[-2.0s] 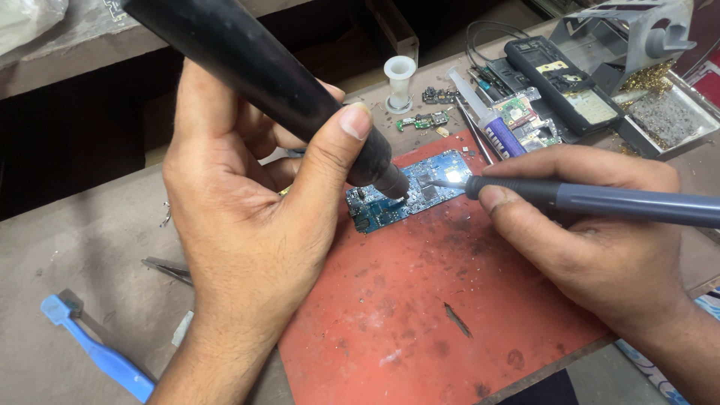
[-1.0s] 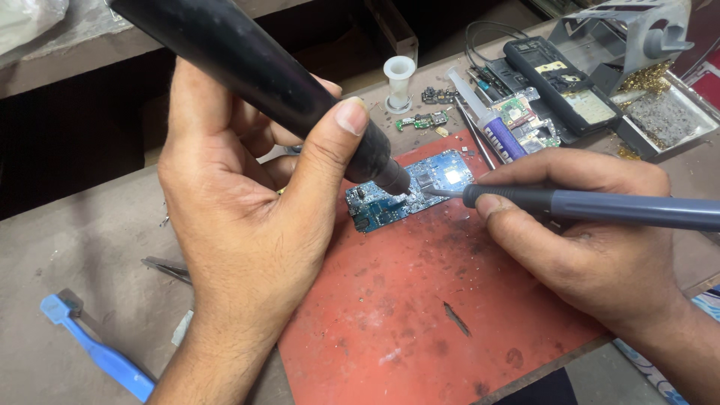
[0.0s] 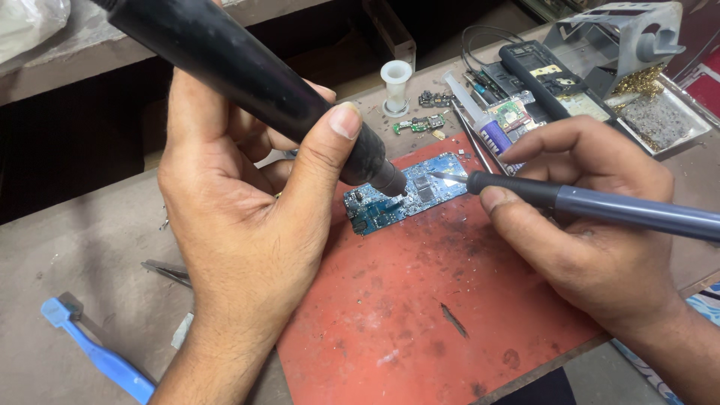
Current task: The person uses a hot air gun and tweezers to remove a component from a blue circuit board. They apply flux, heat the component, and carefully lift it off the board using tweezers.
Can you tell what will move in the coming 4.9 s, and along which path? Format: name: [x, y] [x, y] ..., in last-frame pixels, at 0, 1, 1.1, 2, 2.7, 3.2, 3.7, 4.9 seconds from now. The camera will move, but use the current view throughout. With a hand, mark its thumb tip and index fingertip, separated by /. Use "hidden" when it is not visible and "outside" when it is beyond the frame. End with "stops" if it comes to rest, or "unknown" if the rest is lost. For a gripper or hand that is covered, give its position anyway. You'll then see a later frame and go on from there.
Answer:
black hot air gun: [261, 81] [245, 75] [237, 72] [269, 127] [288, 131] [294, 110] [290, 109] [269, 93]
blue-gray soldering iron: [594, 202] [648, 179] [692, 146] outside outside outside stops
straight metal tweezers: [472, 135] [472, 135] [472, 135] [472, 135] [472, 135] [472, 135] [485, 127] [605, 35]
left hand: [339, 110]/[273, 42] [344, 114]/outside [339, 111]/outside [299, 120]/[277, 114] [322, 121]/[301, 121] [326, 104]/[307, 101] [333, 97]/[313, 91] [332, 109]/outside
right hand: [499, 193]/[510, 160] [553, 168]/[558, 131] [633, 169]/[630, 124] outside [715, 36]/outside [674, 127]/[685, 137] [492, 179]/[513, 178] [636, 73]/[615, 89]

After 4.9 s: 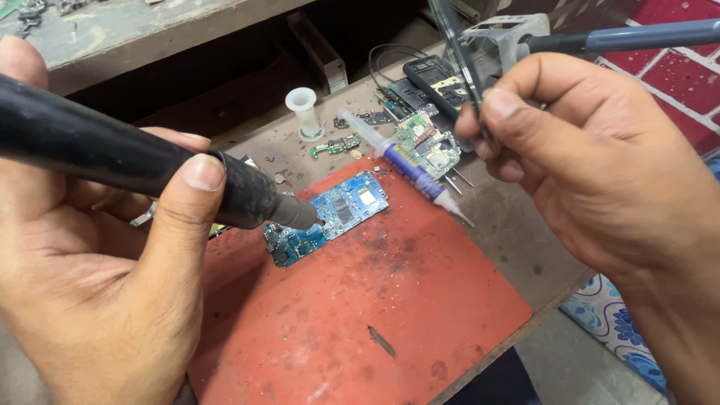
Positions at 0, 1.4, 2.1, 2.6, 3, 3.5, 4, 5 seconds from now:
black hot air gun: [129, 158] [115, 159] [112, 156] [116, 151] [113, 156] [111, 151] [106, 153] [104, 153]
straight metal tweezers: [464, 68] [507, 124] [508, 123] [509, 122] [537, 96] [467, 69] [464, 101] [449, 117]
flux paste syringe with purple label: [405, 166] [405, 166] [405, 166] [446, 100] [462, 103] [415, 85] stops
left hand: [205, 165]/[34, 64] [205, 162]/[27, 59] [207, 163]/[27, 58] [208, 161]/[28, 55] [207, 165]/[22, 55] [212, 162]/[27, 56] [215, 164]/[37, 62] [216, 166]/[33, 59]
right hand: [499, 98]/[487, 113] [454, 169]/[450, 141] [469, 138]/[464, 139] [464, 145]/[501, 134] [482, 120]/[523, 82] [438, 94]/[409, 123] [423, 138]/[423, 118] [413, 156]/[415, 137]

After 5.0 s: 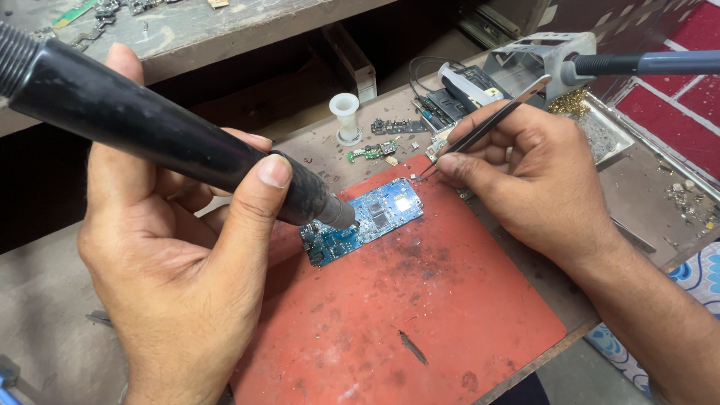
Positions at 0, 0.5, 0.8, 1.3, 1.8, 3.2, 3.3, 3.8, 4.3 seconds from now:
black hot air gun: [180, 141] [179, 140] [180, 140] [187, 141] [196, 137] [192, 142] [192, 143] [199, 141] [204, 143]
straight metal tweezers: [487, 125] [486, 125] [486, 124] [485, 126] [444, 139] [428, 161] [427, 162] [429, 161] [433, 157]
left hand: [276, 158]/[127, 52] [274, 159]/[130, 55] [276, 161]/[134, 58] [276, 161]/[138, 62] [277, 158]/[154, 67] [270, 164]/[200, 114] [273, 156]/[195, 97] [280, 157]/[163, 70] [281, 161]/[154, 67]
right hand: [450, 161]/[453, 143] [449, 163]/[452, 143] [447, 162]/[451, 144] [450, 160]/[452, 144] [414, 176]/[417, 155] [402, 198]/[407, 171] [400, 200]/[407, 171] [401, 200]/[408, 169] [404, 194]/[411, 163]

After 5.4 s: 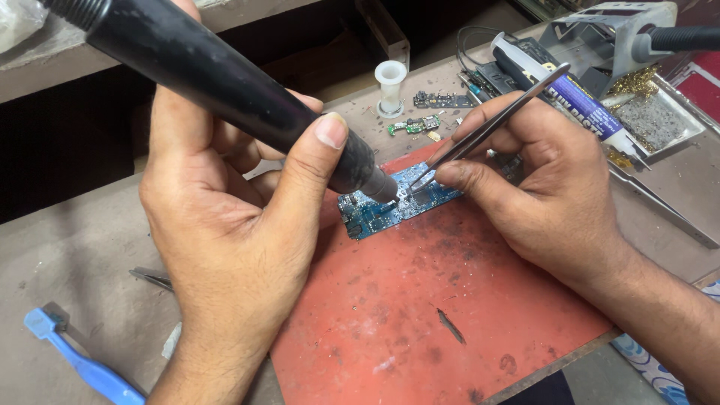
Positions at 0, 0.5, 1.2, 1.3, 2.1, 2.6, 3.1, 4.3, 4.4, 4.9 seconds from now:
left hand: [327, 117]/[210, 11] [336, 117]/[199, 3] [334, 122]/[217, 14] [328, 122]/[210, 13] [336, 117]/[209, 3] [327, 116]/[192, 6] [332, 121]/[205, 7] [329, 127]/[211, 22] [338, 117]/[215, 1] [327, 125]/[210, 17]

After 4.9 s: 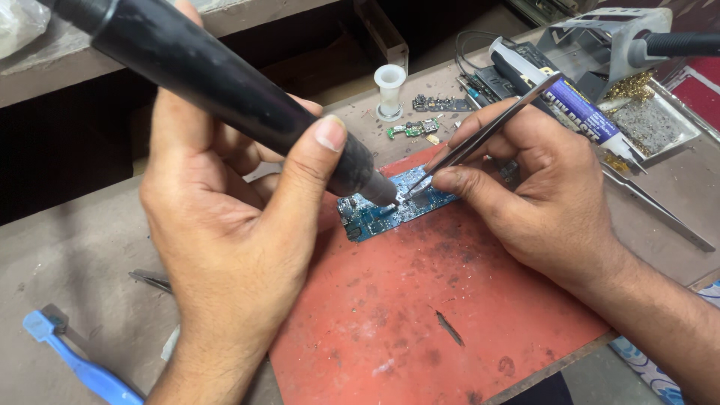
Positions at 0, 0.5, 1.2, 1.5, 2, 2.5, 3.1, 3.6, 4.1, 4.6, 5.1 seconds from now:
black hot air gun: [245, 98] [248, 99] [227, 90] [222, 89] [229, 90] [226, 90] [224, 90] [242, 97] [247, 98] [233, 93] [221, 90]
straight metal tweezers: [484, 135] [484, 135] [477, 141] [475, 143] [474, 143] [474, 143] [474, 143] [472, 144] [474, 143] [486, 148] [480, 150]
left hand: [325, 127]/[209, 21] [331, 119]/[215, 10] [312, 107]/[190, 12] [309, 106]/[194, 17] [313, 112]/[205, 18] [310, 109]/[192, 13] [310, 111]/[193, 18] [321, 120]/[221, 21] [326, 113]/[213, 2] [318, 117]/[210, 27] [310, 111]/[192, 8]
right hand: [448, 173]/[459, 139] [447, 176]/[457, 140] [442, 183]/[453, 147] [440, 185]/[451, 149] [441, 184]/[449, 153] [439, 186]/[450, 152] [440, 187]/[450, 152] [437, 187]/[448, 151] [439, 188]/[449, 149] [442, 186]/[454, 160] [442, 189]/[451, 164]

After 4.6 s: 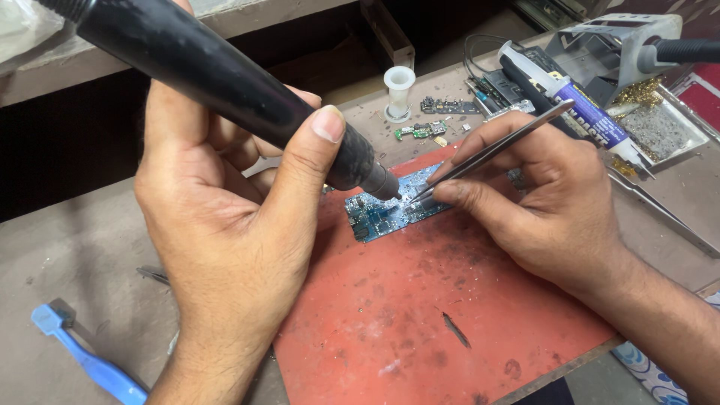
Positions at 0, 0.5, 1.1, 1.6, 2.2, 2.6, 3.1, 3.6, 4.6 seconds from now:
black hot air gun: [240, 92] [228, 89] [236, 92] [237, 92] [234, 91] [234, 90] [237, 89] [235, 89] [223, 85]
straight metal tweezers: [493, 150] [486, 152] [483, 152] [485, 152] [480, 159] [490, 151] [485, 153] [484, 152] [482, 159]
left hand: [324, 117]/[218, 26] [317, 111]/[201, 7] [324, 113]/[224, 14] [323, 108]/[206, 1] [321, 112]/[215, 12] [323, 108]/[209, 6] [322, 114]/[201, 13] [320, 115]/[199, 13] [312, 102]/outside

